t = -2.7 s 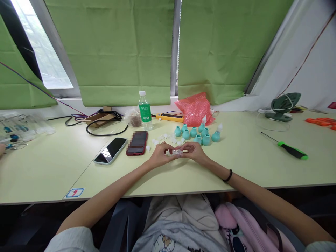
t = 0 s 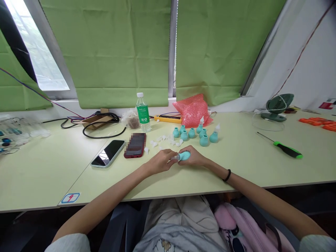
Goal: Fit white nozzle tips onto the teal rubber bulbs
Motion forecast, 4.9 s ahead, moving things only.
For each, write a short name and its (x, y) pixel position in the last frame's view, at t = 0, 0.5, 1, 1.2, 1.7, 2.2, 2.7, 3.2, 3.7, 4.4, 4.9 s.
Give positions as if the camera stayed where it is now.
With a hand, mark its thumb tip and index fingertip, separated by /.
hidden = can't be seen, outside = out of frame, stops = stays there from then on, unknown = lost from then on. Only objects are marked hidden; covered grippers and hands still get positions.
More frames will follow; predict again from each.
teal rubber bulb: (185, 155) (187, 156) (189, 149) (189, 151) (186, 151) (185, 153) (185, 153) (184, 156) (184, 157) (185, 154) (184, 160)
translucent plastic nozzle base: (177, 157) (180, 157) (182, 146) (182, 148) (179, 150) (178, 150) (178, 150) (177, 153) (177, 154) (177, 150) (176, 153)
white nozzle tip: hidden hidden hidden hidden (167, 143) (171, 145) (171, 148) (172, 150) (172, 151) (173, 146) (172, 149)
left hand: (177, 161)/(180, 157) (176, 160)/(181, 159) (161, 147)/(168, 142) (164, 151)/(165, 148) (168, 145)/(167, 145) (170, 144)/(170, 140) (172, 149)/(173, 145) (172, 152)/(174, 150) (171, 154)/(174, 152) (171, 146)/(173, 149) (170, 147)/(173, 153)
right hand: (180, 163)/(180, 161) (181, 162)/(182, 162) (182, 148)/(181, 148) (182, 151)/(181, 151) (179, 155)/(180, 155) (178, 154)/(179, 155) (178, 154)/(178, 155) (176, 158)/(176, 157) (176, 158)/(177, 161) (177, 154)/(179, 157) (177, 152)/(176, 156)

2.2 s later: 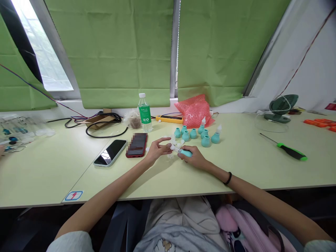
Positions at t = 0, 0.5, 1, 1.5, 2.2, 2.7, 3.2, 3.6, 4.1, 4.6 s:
teal rubber bulb: (186, 153) (186, 154) (185, 156) (186, 157) (186, 154) (186, 160) (195, 138) (196, 136) stops
translucent plastic nozzle base: (180, 150) (180, 151) (178, 153) (178, 154) (179, 150) (178, 153) (191, 131) (196, 130) (200, 130) (197, 131)
white nozzle tip: (172, 146) (173, 149) (174, 151) (173, 151) (175, 146) (174, 149) (189, 127) (196, 126) (201, 127) (198, 128)
left hand: (172, 144)/(172, 141) (173, 149)/(174, 145) (173, 152)/(175, 150) (172, 154)/(175, 152) (172, 146)/(174, 150) (172, 147)/(174, 153) (167, 141)/(170, 138) (166, 144)/(168, 142) (173, 145)/(172, 146) (167, 146)/(168, 144)
right hand: (179, 154)/(180, 155) (179, 154)/(180, 155) (177, 158)/(178, 158) (177, 158)/(179, 161) (178, 154)/(180, 157) (178, 152)/(177, 157) (190, 135)/(192, 134) (194, 135)/(196, 128) (194, 130)/(195, 119) (176, 136)/(173, 135)

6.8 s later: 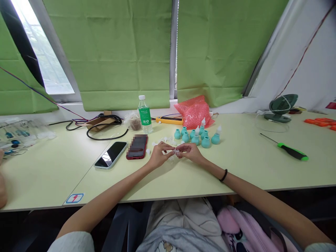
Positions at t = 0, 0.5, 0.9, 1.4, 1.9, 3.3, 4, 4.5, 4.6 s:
translucent plastic nozzle base: (176, 151) (177, 151) (177, 151) (177, 150) (177, 151) (175, 151) (175, 152) (179, 153) (186, 147)
right hand: (177, 154)/(176, 150) (178, 154)/(177, 150) (178, 154)/(177, 149) (178, 153)/(177, 148) (179, 152)/(178, 149) (177, 155)/(175, 148) (177, 155)/(175, 149) (183, 156)/(180, 150) (191, 150)/(189, 144)

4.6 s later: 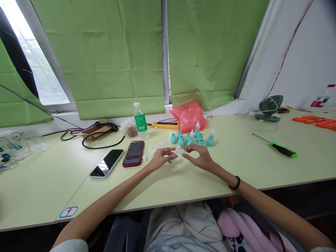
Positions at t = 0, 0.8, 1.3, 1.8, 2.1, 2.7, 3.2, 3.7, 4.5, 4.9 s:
teal rubber bulb: (201, 143) (201, 142) (183, 152) (164, 154) (163, 157) (166, 159) (164, 157) (152, 150) (154, 153) (156, 153)
translucent plastic nozzle base: (181, 151) (200, 148) (188, 152) (176, 153) (175, 157) (176, 159) (174, 157) (159, 146) (161, 148) (164, 149)
left hand: (176, 156)/(178, 151) (182, 161)/(184, 161) (182, 163)/(181, 148) (171, 159)/(172, 152) (172, 163)/(171, 159) (175, 165)/(172, 159) (174, 160)/(172, 156) (158, 144)/(159, 141) (161, 148)/(162, 146) (164, 151)/(165, 147)
right hand: (186, 154)/(184, 149) (202, 149)/(201, 148) (190, 156)/(189, 154) (180, 157)/(179, 152) (180, 162)/(176, 156) (179, 161)/(175, 160) (176, 156)/(173, 158) (167, 159)/(165, 152) unknown

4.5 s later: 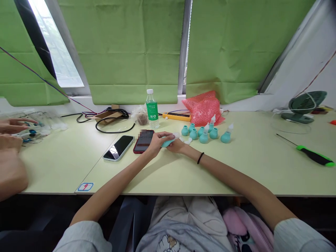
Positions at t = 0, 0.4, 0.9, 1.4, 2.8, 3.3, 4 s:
teal rubber bulb: (166, 143) (168, 143) (172, 149) (171, 150) (174, 148) (228, 139) hidden
translucent plastic nozzle base: (174, 139) (176, 139) (180, 145) (180, 145) (183, 145) (230, 131) hidden
white nozzle tip: hidden (180, 136) (184, 140) (184, 142) (188, 143) (233, 127) hidden
left hand: (174, 138)/(175, 136) (178, 142)/(177, 138) (180, 146)/(181, 147) (179, 145)/(180, 147) (183, 148)/(183, 142) (174, 143)/(177, 140) (165, 150)/(165, 149)

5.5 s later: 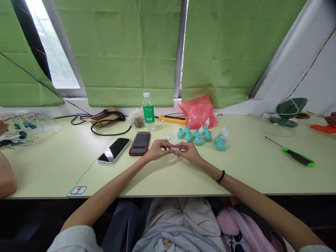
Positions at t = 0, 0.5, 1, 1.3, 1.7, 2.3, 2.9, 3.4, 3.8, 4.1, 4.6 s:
translucent plastic nozzle base: (176, 150) (177, 149) (176, 150) (175, 151) (175, 150) (176, 149) (173, 152) (173, 152) (174, 152) (170, 147) (168, 143)
left hand: (174, 150)/(176, 146) (174, 148)/(177, 146) (174, 147)/(175, 147) (172, 150)/(176, 148) (173, 154)/(178, 149) (173, 147)/(176, 142) (174, 153)/(174, 153) (173, 150)/(175, 152) (174, 150)/(176, 153) (173, 146)/(174, 148) (170, 143)/(172, 143)
right hand: (175, 153)/(173, 147) (175, 152)/(173, 148) (174, 154)/(173, 149) (174, 154)/(172, 150) (175, 150)/(173, 151) (175, 151)/(174, 147) (173, 157)/(173, 152) (173, 157)/(174, 152) (173, 156)/(175, 152) (178, 149)/(178, 138) (190, 137)/(187, 133)

